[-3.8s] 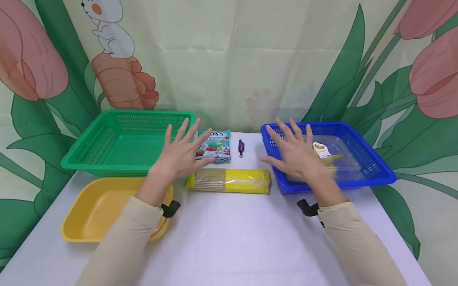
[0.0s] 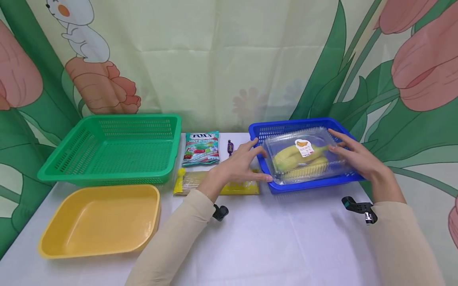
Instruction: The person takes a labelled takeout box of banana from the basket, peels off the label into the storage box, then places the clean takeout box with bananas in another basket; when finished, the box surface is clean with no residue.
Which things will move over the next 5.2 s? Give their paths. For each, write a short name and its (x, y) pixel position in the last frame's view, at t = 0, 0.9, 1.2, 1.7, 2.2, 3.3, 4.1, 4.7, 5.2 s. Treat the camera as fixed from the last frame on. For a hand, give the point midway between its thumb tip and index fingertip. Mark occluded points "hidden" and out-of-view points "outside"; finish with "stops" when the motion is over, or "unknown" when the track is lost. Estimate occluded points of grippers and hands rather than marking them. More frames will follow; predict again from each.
clear plastic box of bananas: (304, 155) (309, 141) (302, 137) (277, 141) (250, 148) (221, 172) (220, 202) (217, 211) (215, 212)
white banana label sticker: (304, 148) (311, 133) (306, 128) (282, 131) (253, 137) (226, 162) (224, 189) (221, 199) (219, 200)
left hand: (271, 169) (259, 163) (250, 149) (231, 146) (211, 148) (183, 172) (186, 199) (185, 213) (185, 214)
right hand: (333, 137) (349, 123) (343, 118) (319, 120) (288, 126) (264, 166) (263, 196) (261, 205) (256, 208)

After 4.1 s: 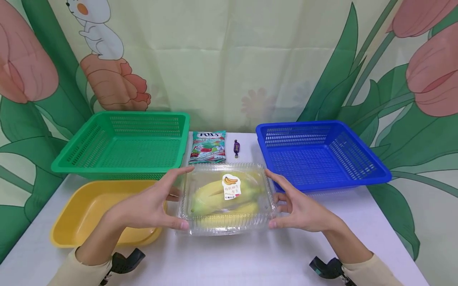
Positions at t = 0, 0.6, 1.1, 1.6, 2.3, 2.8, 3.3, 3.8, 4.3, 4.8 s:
clear plastic box of bananas: (227, 199) (224, 208) (222, 210) stops
white banana label sticker: (231, 187) (228, 196) (225, 198) (225, 201) stops
left hand: (193, 195) (192, 209) (192, 211) (192, 212) (190, 211) (204, 206) (218, 210) (227, 214) stops
right hand: (270, 196) (267, 205) (262, 207) (260, 209) (245, 207) stops

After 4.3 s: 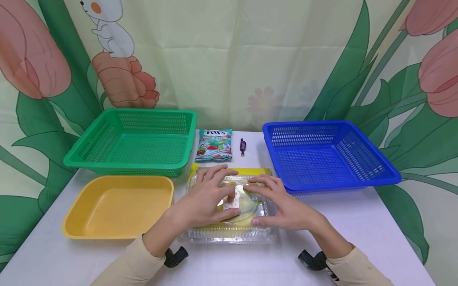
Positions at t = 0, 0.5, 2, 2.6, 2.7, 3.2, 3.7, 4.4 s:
white banana label sticker: (231, 200) (230, 199) (181, 165) (157, 168) (150, 171) (135, 182) (122, 188) (121, 191)
left hand: (236, 210) (235, 211) (177, 179) (152, 182) (146, 185) (128, 193) (116, 198) (115, 200)

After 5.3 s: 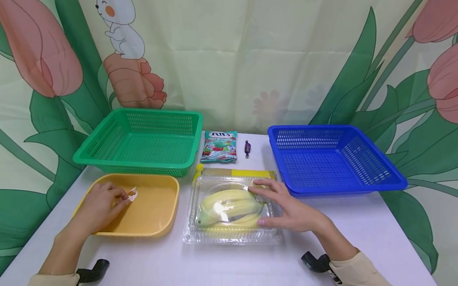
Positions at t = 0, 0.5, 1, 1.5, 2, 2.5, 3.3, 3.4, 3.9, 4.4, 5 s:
left hand: (129, 204) (132, 204) (131, 203) (134, 198) (145, 192) (170, 191) (202, 202) (204, 203) (208, 213) (206, 217) (208, 217)

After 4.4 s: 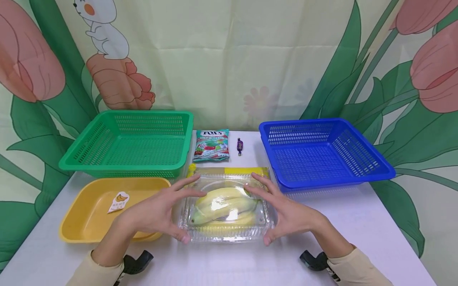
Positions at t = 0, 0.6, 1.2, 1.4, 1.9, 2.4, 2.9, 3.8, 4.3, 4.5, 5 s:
clear plastic box of bananas: (226, 208) (226, 207) (224, 202) (222, 195) (203, 165) (176, 142) (154, 133) (139, 135) (140, 140) (141, 142) (142, 146)
left hand: (200, 218) (202, 218) (196, 212) (192, 207) (172, 177) (145, 148) (127, 126) (121, 133) (124, 140) (124, 142) (126, 146)
right hand: (257, 212) (257, 213) (256, 209) (255, 205) (238, 173) (210, 148) (186, 134) (165, 131) (163, 139) (162, 142) (162, 145)

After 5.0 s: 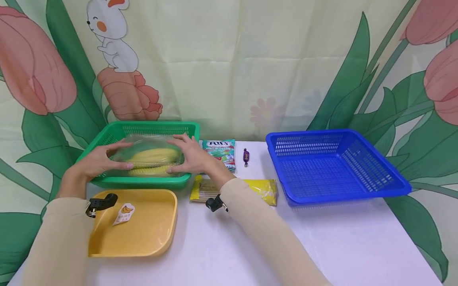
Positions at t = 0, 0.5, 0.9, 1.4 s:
right hand: (168, 156) (172, 153) (173, 155) (189, 158)

